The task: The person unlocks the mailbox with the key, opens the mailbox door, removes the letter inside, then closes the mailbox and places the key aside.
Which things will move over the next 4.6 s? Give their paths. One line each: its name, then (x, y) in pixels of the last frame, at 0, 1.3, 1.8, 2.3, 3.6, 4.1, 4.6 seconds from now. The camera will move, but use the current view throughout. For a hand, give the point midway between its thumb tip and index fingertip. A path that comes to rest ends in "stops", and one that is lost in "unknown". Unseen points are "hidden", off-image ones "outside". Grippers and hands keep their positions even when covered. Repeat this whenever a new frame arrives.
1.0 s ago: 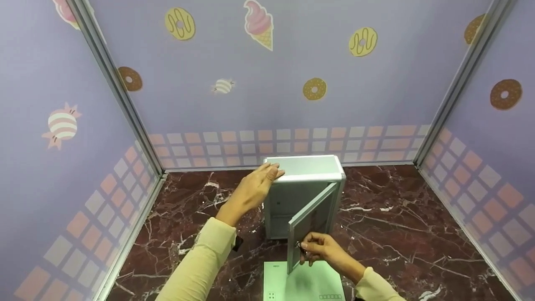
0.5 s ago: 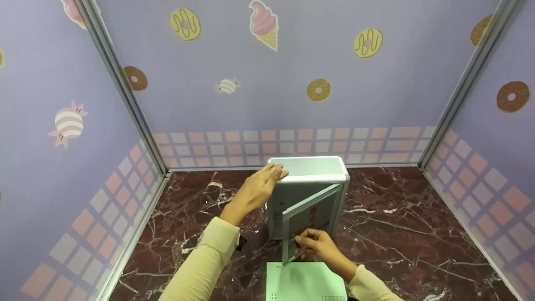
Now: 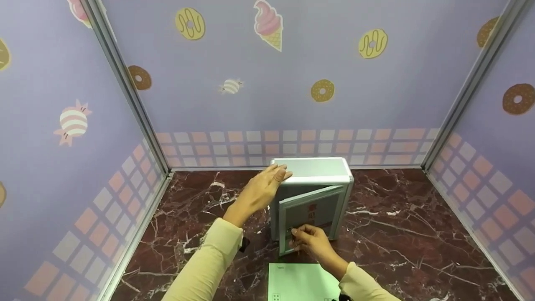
small metal key: (293, 232) (287, 220) stops
right hand: (289, 230) (284, 217) stops

